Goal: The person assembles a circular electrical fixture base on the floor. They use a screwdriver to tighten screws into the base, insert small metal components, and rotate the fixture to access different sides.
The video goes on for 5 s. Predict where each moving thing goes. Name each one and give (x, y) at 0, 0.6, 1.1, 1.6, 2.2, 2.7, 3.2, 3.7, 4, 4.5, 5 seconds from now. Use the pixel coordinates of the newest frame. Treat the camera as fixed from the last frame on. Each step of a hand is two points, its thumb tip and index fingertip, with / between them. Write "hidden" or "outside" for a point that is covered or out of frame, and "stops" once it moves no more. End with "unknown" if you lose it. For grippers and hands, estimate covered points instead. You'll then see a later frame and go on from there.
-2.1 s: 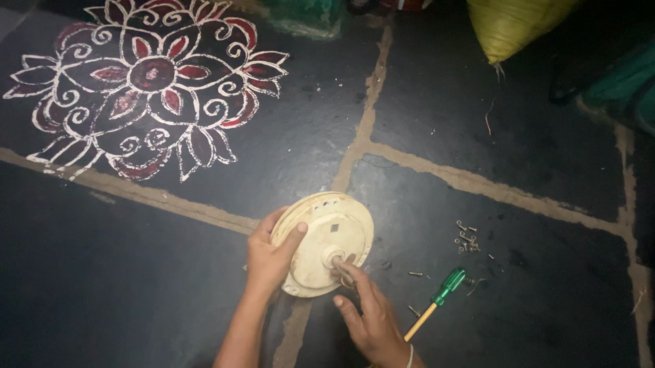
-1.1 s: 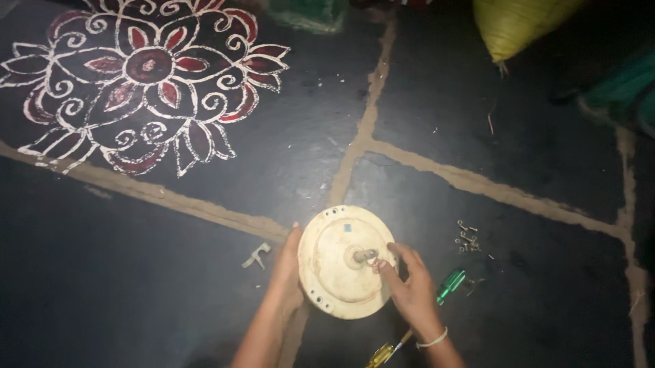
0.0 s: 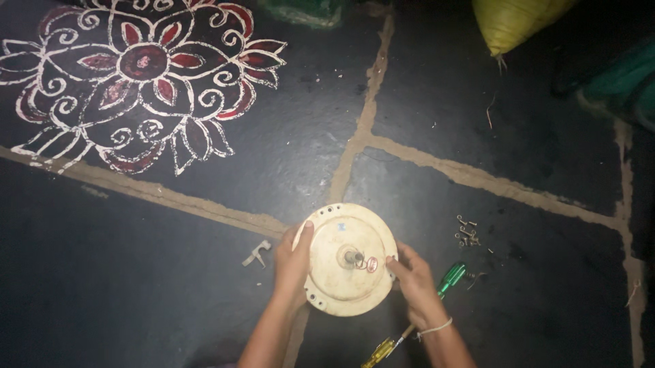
cream round fan motor housing: (346, 260) (353, 261) (349, 257) (358, 255) (373, 259) (377, 262) (372, 260) (375, 259) (377, 264) (375, 257) (376, 252)
left hand: (308, 226)/(311, 226) (301, 231)/(329, 231) (291, 235)/(306, 231) (305, 240)/(311, 231) (315, 235)/(323, 236) (322, 241)/(326, 243) (314, 241)/(322, 239) (308, 241)/(327, 233) (318, 241)/(327, 230) (357, 255)/(343, 245) (378, 281)/(355, 227)
right hand: (387, 259)/(388, 243) (409, 273)/(408, 236) (410, 261)/(403, 240) (423, 258)/(391, 248) (451, 255)/(405, 241) (450, 253)/(408, 244) (447, 255)/(410, 244) (455, 263)/(425, 248) (454, 259)/(420, 259) (421, 263)/(407, 251) (450, 251)/(450, 243)

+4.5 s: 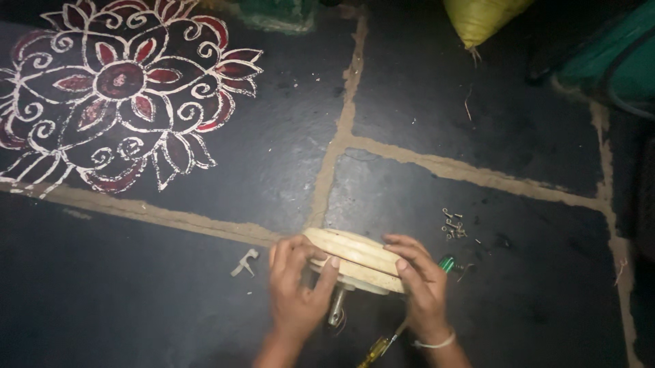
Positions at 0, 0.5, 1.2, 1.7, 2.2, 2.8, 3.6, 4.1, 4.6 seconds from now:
cream round fan motor housing: (354, 262) (355, 256) (361, 259) (363, 255) (366, 255) (369, 254) (364, 257) stops
green-handled screwdriver: (445, 267) (445, 267) (603, 343) (613, 331) outside outside (539, 310) (501, 359) (563, 286)
left hand: (335, 261)/(320, 252) (360, 285)/(330, 234) (354, 288)/(337, 233) (352, 284)/(339, 229) (358, 285)/(346, 230) (360, 285)/(345, 230) (356, 288)/(341, 233) (355, 288)/(339, 230) (352, 286)/(334, 229)
right hand: (400, 263)/(387, 251) (431, 246)/(430, 238) (598, 273)/(616, 263) (578, 282)/(623, 265) (582, 344)/(582, 325) outside/(493, 360) (575, 279)/(541, 274) outside/(520, 339) (615, 264)/(588, 264)

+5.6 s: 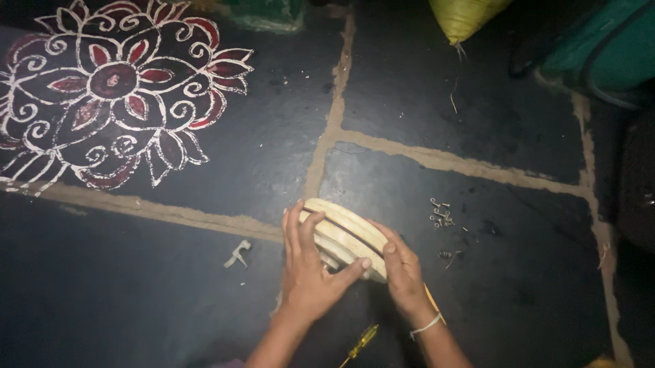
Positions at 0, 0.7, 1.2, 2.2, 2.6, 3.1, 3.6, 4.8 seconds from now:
cream round fan motor housing: (345, 239) (343, 240) (339, 236) (349, 236) (348, 234) (344, 239) (361, 248) (356, 260)
left hand: (368, 263)/(319, 211) (360, 254)/(314, 206) (370, 291)/(308, 219) (372, 282)/(335, 221) (368, 276)/(328, 221) (339, 280)/(325, 217) (368, 294)/(357, 233) (352, 266)/(348, 233)
right hand: (389, 241)/(370, 225) (381, 241)/(367, 225) (376, 241)/(366, 221) (388, 232)/(379, 202) (379, 234)/(374, 202) (396, 221)/(388, 193) (413, 224)/(374, 206) (400, 232)/(380, 208)

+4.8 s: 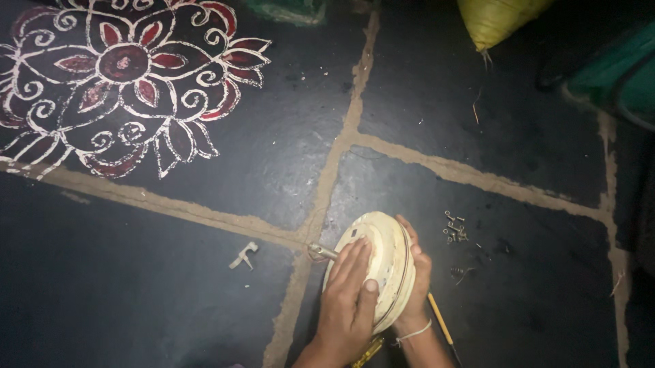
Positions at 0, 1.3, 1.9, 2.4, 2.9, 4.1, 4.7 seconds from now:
cream round fan motor housing: (372, 272) (374, 269) (369, 264) (363, 263) (362, 260) (364, 267) (371, 254)
left hand: (370, 281)/(365, 244) (410, 338)/(369, 247) (366, 316)/(359, 250) (354, 296)/(345, 254) (359, 291)/(352, 245) (366, 282)/(344, 263) (340, 235)/(342, 240)
right hand: (418, 245)/(396, 217) (420, 240)/(395, 216) (414, 244)/(409, 215) (419, 251)/(402, 235) (418, 252)/(401, 239) (412, 258)/(401, 252) (420, 243)/(404, 238)

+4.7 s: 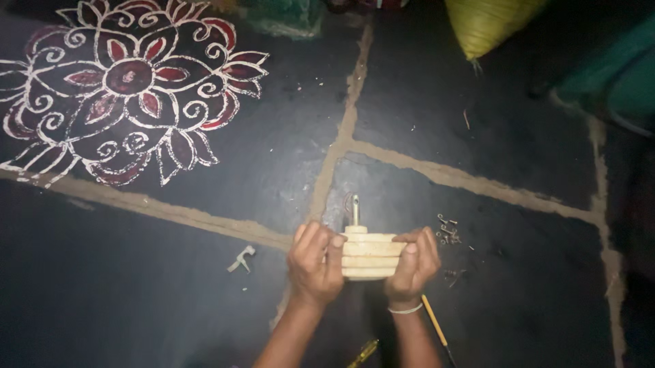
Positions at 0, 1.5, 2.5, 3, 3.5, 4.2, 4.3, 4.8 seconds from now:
cream round fan motor housing: (364, 255) (389, 280) (401, 286) (392, 279) (398, 284) (387, 280) stops
left hand: (336, 236)/(337, 242) (359, 295)/(352, 261) (388, 330)/(373, 264) (378, 314)/(362, 253) (389, 325)/(368, 262) (388, 308)/(348, 271) (383, 305)/(346, 267) (379, 299)/(347, 263)
right hand: (410, 245)/(397, 241) (452, 269)/(422, 252) (439, 297)/(420, 287) (422, 259)/(409, 250) (421, 274)/(404, 264) (422, 259)/(402, 249) stops

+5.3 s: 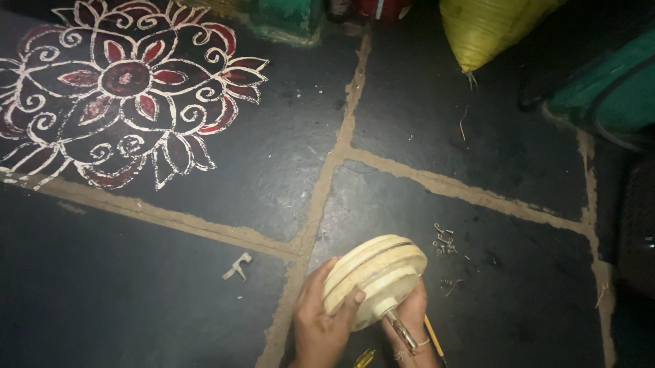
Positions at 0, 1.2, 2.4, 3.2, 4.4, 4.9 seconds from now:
cream round fan motor housing: (375, 281) (345, 288) (353, 288) (354, 285) (355, 281) (360, 287)
left hand: (358, 291)/(333, 261) (309, 258)/(316, 256) (311, 244)/(310, 266) (310, 247)/(307, 265) (325, 231)/(309, 250) (361, 317)/(326, 260)
right hand: (415, 265)/(392, 249) (394, 260)/(381, 275) (393, 240)/(388, 266) (392, 233)/(391, 256) (409, 244)/(401, 263) (497, 270)/(496, 269)

